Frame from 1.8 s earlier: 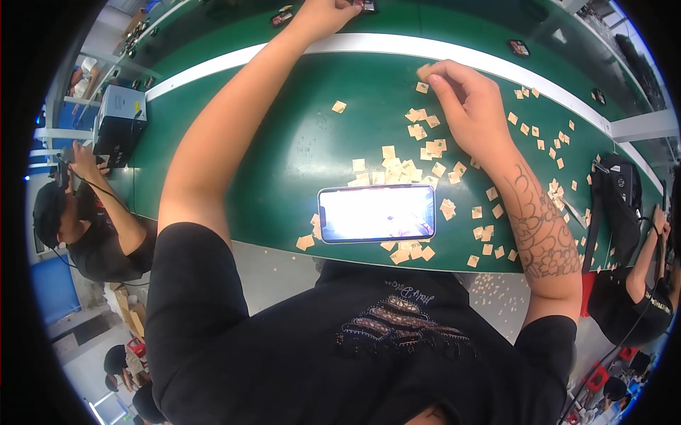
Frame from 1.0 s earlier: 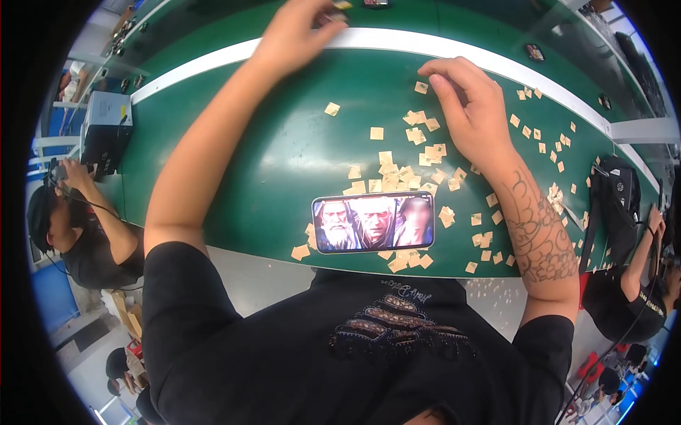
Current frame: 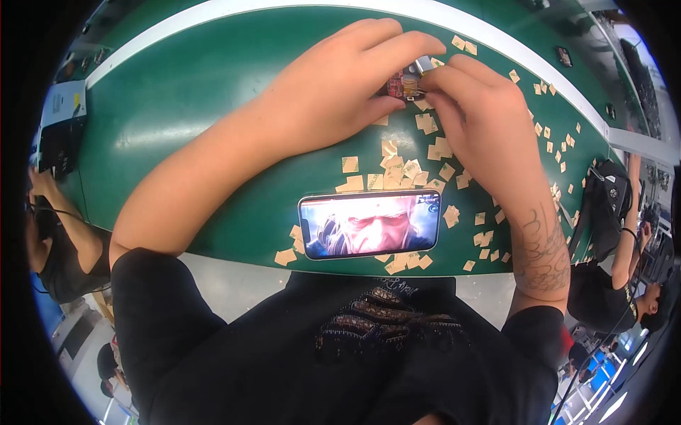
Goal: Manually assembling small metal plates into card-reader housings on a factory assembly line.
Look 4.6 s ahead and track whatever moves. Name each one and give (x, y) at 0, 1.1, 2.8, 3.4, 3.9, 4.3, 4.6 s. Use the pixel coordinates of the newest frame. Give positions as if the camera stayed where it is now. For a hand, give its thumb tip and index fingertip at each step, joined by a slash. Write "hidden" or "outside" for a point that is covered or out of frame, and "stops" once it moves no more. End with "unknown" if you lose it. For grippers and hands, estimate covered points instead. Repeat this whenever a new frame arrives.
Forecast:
black housing with red circuit board: (405, 84) (413, 91) (411, 97) (411, 99) (411, 99) (423, 95) (443, 79)
metal tweezers: (426, 91) (467, 86) (453, 95) (453, 102) (447, 98) (463, 93) hidden
left hand: (387, 99)/(438, 53) (390, 109)/(430, 60) (390, 113)/(413, 81) (391, 113)/(410, 77) (392, 114)/(412, 78) (398, 108)/(420, 68) (396, 87)/(406, 64)
right hand: (436, 93)/(431, 83) (430, 86)/(431, 68) (425, 101)/(419, 82) (428, 97)/(423, 80) (422, 92)/(419, 82) (425, 91)/(423, 76) (429, 87)/(428, 73)

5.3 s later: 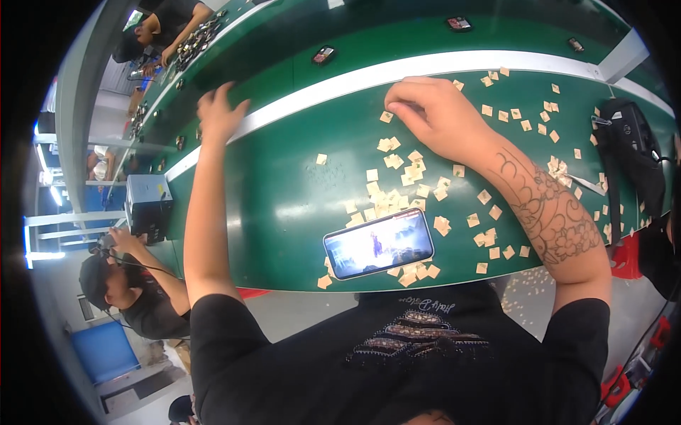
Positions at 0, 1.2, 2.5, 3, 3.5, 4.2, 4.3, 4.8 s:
black housing with red circuit board: hidden (335, 146) (360, 143) (362, 142) (362, 142) (362, 142) (363, 141) (370, 138)
metal tweezers: hidden (389, 134) (394, 129) hidden hidden hidden hidden (407, 130)
left hand: (249, 102)/(234, 83) (368, 161)/(364, 96) (366, 156)/(361, 107) (364, 181)/(379, 148) (410, 299)/(444, 240) (205, 322)/(228, 248) (243, 260)/(259, 165) (356, 153)/(357, 103)
right hand: (398, 104)/(396, 103) (399, 135)/(383, 132) (398, 127)/(388, 122) (399, 150)/(399, 143) (401, 155)/(402, 152) (393, 157)/(393, 153) (394, 149)/(392, 143) (393, 147)/(386, 122)

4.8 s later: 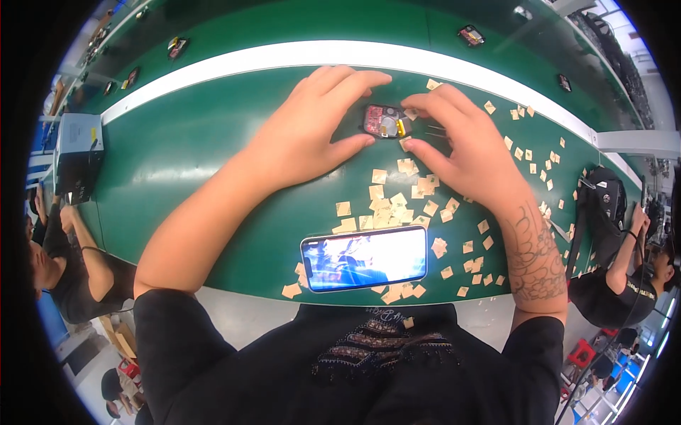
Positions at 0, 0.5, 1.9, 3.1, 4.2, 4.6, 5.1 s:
black housing with red circuit board: (383, 121) (384, 132) (386, 142) (390, 146) (381, 150) stops
metal tweezers: (434, 130) (432, 131) (442, 131) (429, 140) (426, 149) (423, 145) (424, 155)
left hand: (359, 133)/(390, 77) (362, 144)/(384, 117) (363, 153)/(384, 136) (365, 162)/(382, 144) (370, 162)/(388, 132) stops
right hand: (410, 142)/(413, 112) (408, 139)/(413, 116) (408, 160)/(410, 134) (409, 138)/(402, 124) (405, 148)/(399, 135) (402, 143)/(400, 133) (410, 152)/(401, 131)

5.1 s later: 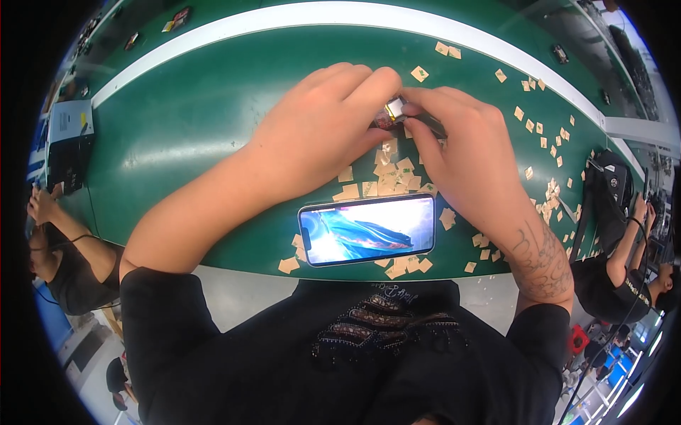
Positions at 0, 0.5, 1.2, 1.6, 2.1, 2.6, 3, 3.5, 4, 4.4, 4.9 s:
black housing with red circuit board: (389, 114) (388, 103) (426, 91) outside outside stops
black housing with red circuit board: (201, 1) (201, 1) (201, 1) outside outside (381, 80) (384, 89) (393, 95) (398, 90) (398, 94) (394, 95)
metal tweezers: (432, 123) hidden hidden hidden hidden (438, 67) (425, 84) (417, 86) (414, 99) (424, 103) (436, 97)
left hand: (376, 132)/(391, 93) (370, 137)/(396, 112) (390, 91)/(410, 60) outside outside (370, 91)/(405, 43) (364, 117)/(394, 39) (384, 120)/(417, 33) (382, 113)/(412, 38) (386, 112)/(423, 48) (381, 112)/(406, 70)
right hand: (416, 120)/(407, 98) (420, 112)/(416, 92) (412, 89)/(408, 75) (442, 57)/(442, 48) (444, 62)/(434, 58) (437, 68)/(422, 60) (428, 89)/(415, 76) (431, 90)/(419, 78) (423, 102)/(419, 93) (437, 105)/(433, 97) (436, 96)/(430, 87)

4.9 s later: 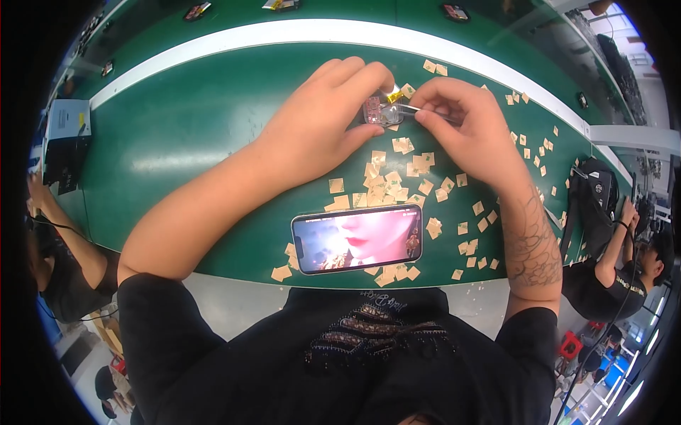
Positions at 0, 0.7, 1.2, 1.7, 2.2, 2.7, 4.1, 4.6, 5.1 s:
black housing with red circuit board: (383, 110) (386, 114) (384, 111) (389, 119) (391, 122) (384, 121) (394, 80) outside hidden
black housing with red circuit board: (285, 3) (285, 3) (285, 3) (285, 3) (285, 3) (285, 3) (285, 3) (285, 3) (441, 10)
metal tweezers: (424, 112) (444, 109) (448, 94) (435, 109) (445, 111) (428, 117) hidden hidden hidden
left hand: (371, 127)/(395, 87) (367, 127)/(379, 114) (369, 128)/(382, 93) (366, 133)/(382, 104) (367, 135)/(385, 121) (369, 135)/(385, 110) (375, 80)/(380, 59) outside (407, 17)/(430, 8)
right hand: (423, 110)/(418, 102) (422, 109)/(420, 109) (427, 98)/(431, 87) (404, 111)/(405, 100) (420, 121)/(409, 103) (406, 119)/(402, 103) (411, 100)/(415, 82) (438, 70)/(432, 65) (451, 63)/(446, 60)

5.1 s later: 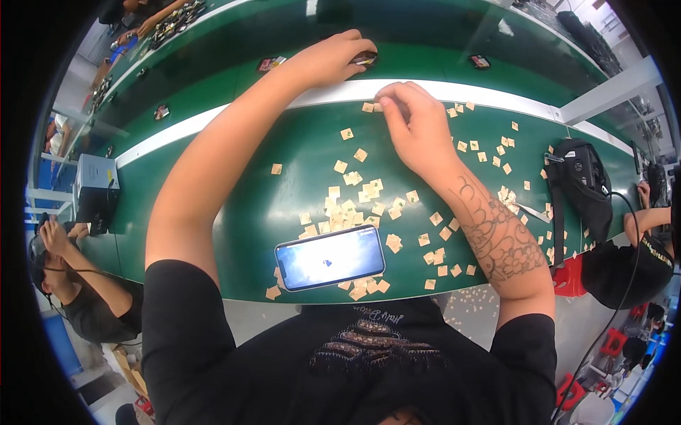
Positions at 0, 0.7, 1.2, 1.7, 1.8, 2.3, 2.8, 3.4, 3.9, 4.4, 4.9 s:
black housing with red circuit board: (364, 58) (315, 151) (313, 152) (305, 154) (310, 154) (318, 161) (314, 162) (312, 162) (321, 161) (350, 109) hidden
metal tweezers: hidden (350, 151) (363, 145) (376, 139) (376, 148) (381, 143) (372, 149) (376, 155) (370, 145) hidden hidden
left hand: (355, 68)/(372, 54) (340, 163)/(343, 131) (341, 173)/(340, 140) (341, 168)/(338, 133) (339, 170)/(340, 133) (334, 176)/(337, 155) (336, 175)/(339, 159) (340, 177)/(338, 147) (337, 172)/(335, 144) (339, 111)/(349, 96) (363, 60)/(379, 38)
right hand: (383, 100)/(380, 99) (362, 151)/(349, 144) (370, 158)/(363, 150) (365, 147)/(359, 135) (361, 156)/(355, 143) (365, 151)/(358, 140) (358, 156)/(350, 148) (358, 158)/(357, 150) (353, 154)/(352, 149) (362, 124)/(368, 108) (383, 98)/(382, 100)

